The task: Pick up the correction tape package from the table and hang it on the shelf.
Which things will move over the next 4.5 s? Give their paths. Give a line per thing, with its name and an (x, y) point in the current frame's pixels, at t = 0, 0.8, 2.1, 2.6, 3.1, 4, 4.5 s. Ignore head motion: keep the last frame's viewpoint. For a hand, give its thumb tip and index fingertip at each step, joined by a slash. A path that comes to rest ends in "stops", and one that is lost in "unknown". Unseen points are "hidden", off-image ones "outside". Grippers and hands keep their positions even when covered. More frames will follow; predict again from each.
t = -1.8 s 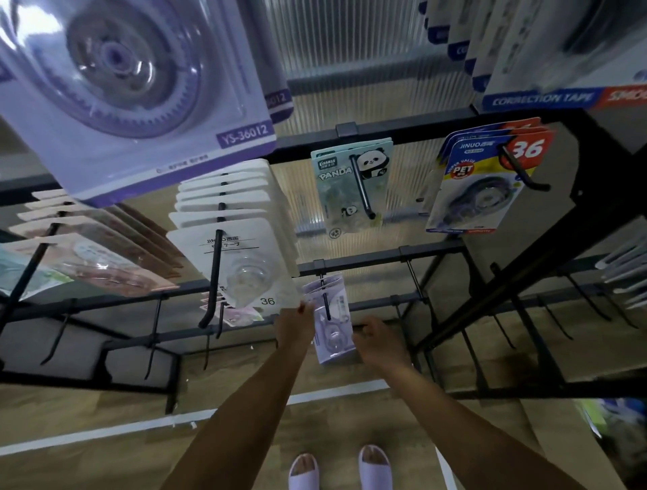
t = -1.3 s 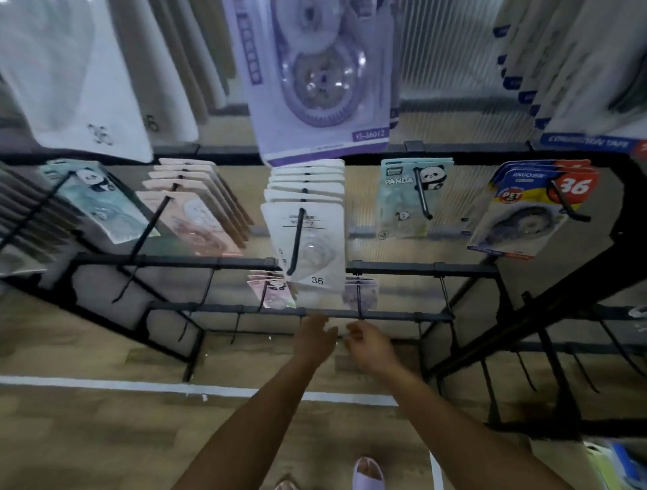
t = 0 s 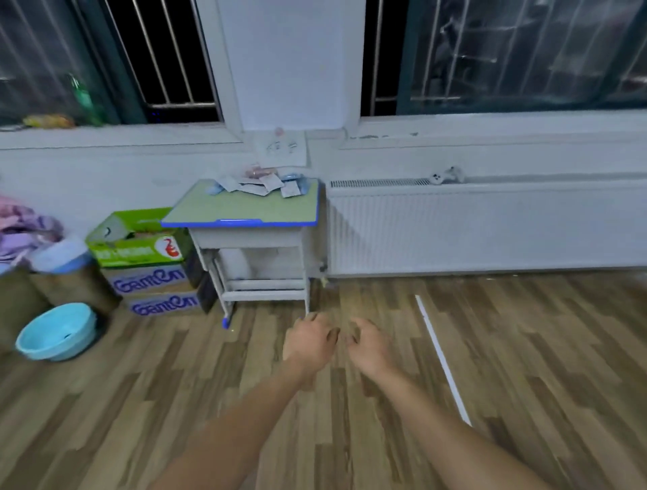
blue correction tape package: (271, 182) (271, 182) (269, 179) (269, 175) (270, 177) (391, 253) (560, 416)
purple correction tape package: (290, 189) (290, 189) (289, 190) (278, 184) (278, 182) (369, 275) (508, 475)
left hand: (335, 328)/(328, 323) (274, 199)/(269, 193) (285, 183)/(269, 182) (271, 179)/(266, 178) (260, 178)/(265, 177) (359, 248)/(367, 252) (509, 377)/(529, 387)
right hand: (348, 337)/(346, 317) (284, 207)/(285, 202) (282, 195)/(293, 187) (281, 182)/(282, 183) (284, 173)/(284, 178) (372, 276)/(373, 269) (532, 485)/(532, 476)

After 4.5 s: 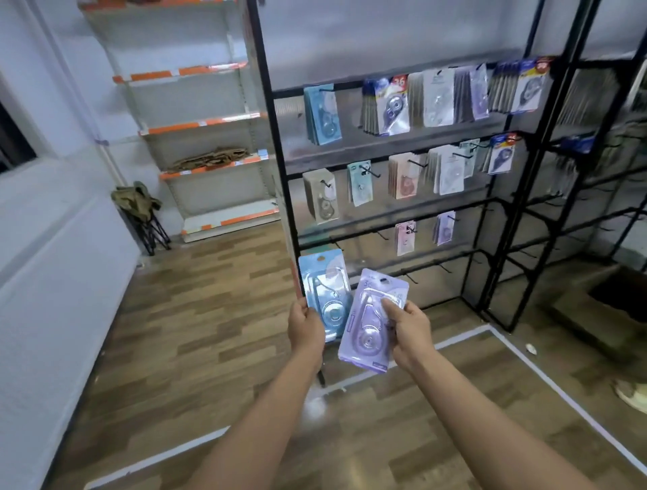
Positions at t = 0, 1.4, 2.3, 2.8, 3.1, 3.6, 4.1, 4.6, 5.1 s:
blue correction tape package: (327, 295) (335, 121) (326, 115) (323, 125) stops
purple correction tape package: (373, 320) (379, 161) (392, 181) (424, 201) (454, 205) (476, 211) (472, 216) (456, 211) (459, 203)
left hand: (311, 313)/(316, 303) (327, 112)/(331, 118) (334, 128)/(330, 133) (412, 183)/(415, 183) (442, 198)/(439, 199) (449, 222)/(441, 220) (447, 230)/(443, 229) (446, 229)/(439, 227) (427, 230)/(422, 228)
right hand: (382, 303)/(379, 301) (373, 160)/(372, 161) (391, 184)/(390, 182) (420, 208)/(419, 206) (448, 211)/(446, 214) (468, 221)/(468, 225) (465, 223)/(465, 228) (457, 217)/(459, 229) (430, 237)/(429, 244)

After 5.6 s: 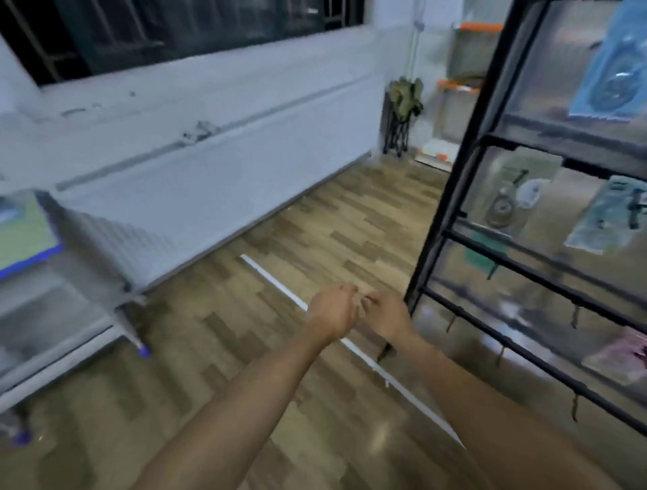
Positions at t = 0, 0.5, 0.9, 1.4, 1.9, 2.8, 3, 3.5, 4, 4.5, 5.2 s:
blue correction tape package: hidden outside outside outside outside outside outside outside (85, 229) (235, 269) (488, 298)
blue correction tape package: hidden outside outside outside outside outside outside outside (71, 261) (228, 326) (501, 372)
left hand: (355, 300)/(353, 285) (104, 269)/(101, 267) outside outside outside outside outside outside (71, 223)/(91, 233) (242, 268)/(243, 265) (501, 289)/(501, 290)
right hand: (367, 302)/(367, 318) (133, 261)/(133, 268) (12, 254)/(23, 267) outside outside outside outside outside (89, 239)/(95, 231) (255, 307)/(257, 305) (545, 361)/(544, 362)

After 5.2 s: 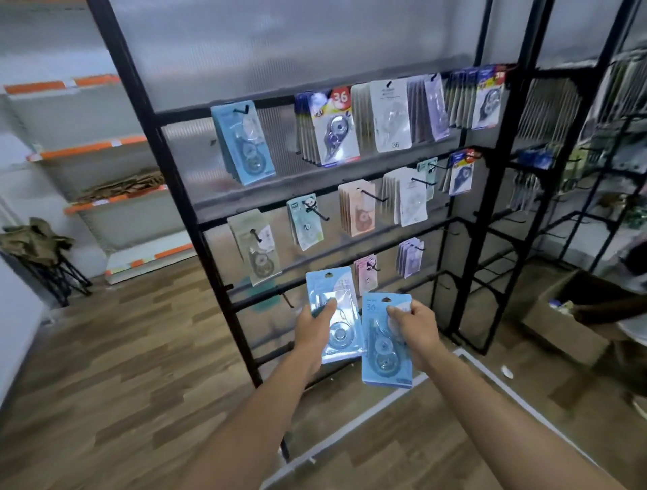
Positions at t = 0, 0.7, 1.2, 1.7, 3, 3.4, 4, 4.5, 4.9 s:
blue correction tape package: (335, 313) (265, 148) (236, 127) (234, 110) hidden hidden hidden hidden hidden
blue correction tape package: (387, 339) (310, 164) (273, 145) (262, 157) (249, 144) stops
left hand: (333, 301)/(333, 302) (262, 142)/(252, 145) (258, 130)/(249, 139) (224, 148)/(232, 149) (150, 359)/(133, 349) unknown
right hand: (388, 310)/(390, 311) (302, 135)/(306, 134) (260, 106)/(267, 103) (248, 117)/(256, 110) (176, 347)/(164, 337) unknown

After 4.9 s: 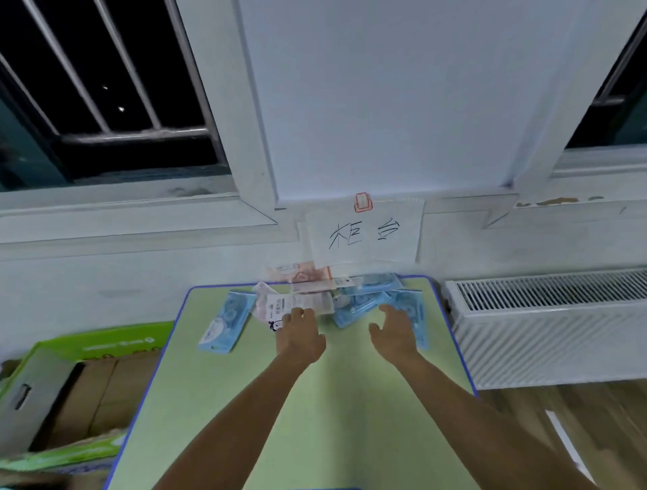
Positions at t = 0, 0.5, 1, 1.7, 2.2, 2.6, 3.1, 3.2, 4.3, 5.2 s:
blue correction tape package: (360, 309) (352, 308) (352, 332) (353, 340) (511, 401) hidden hidden hidden hidden hidden
blue correction tape package: (372, 284) (363, 284) (365, 314) (388, 340) (573, 442) hidden hidden hidden hidden hidden
left hand: (320, 332)/(310, 312) (333, 314)/(343, 304) (342, 347)/(345, 333) (346, 338)/(358, 314) (536, 376)/(539, 373) unknown
right hand: (372, 323)/(381, 306) (370, 302)/(373, 270) (366, 321)/(380, 306) (377, 360)/(403, 337) (537, 446)/(590, 442) unknown

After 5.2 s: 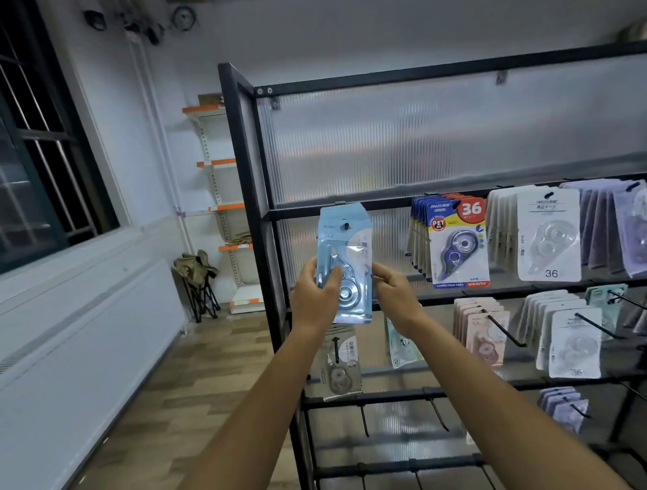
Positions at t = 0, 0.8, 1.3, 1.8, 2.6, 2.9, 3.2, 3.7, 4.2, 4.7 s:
blue correction tape package: (345, 275) (343, 262) hidden hidden hidden hidden hidden hidden hidden hidden
left hand: (337, 264)/(331, 257) (204, 377)/(205, 365) outside unknown
right hand: (367, 280)/(351, 263) (213, 374)/(206, 362) outside unknown

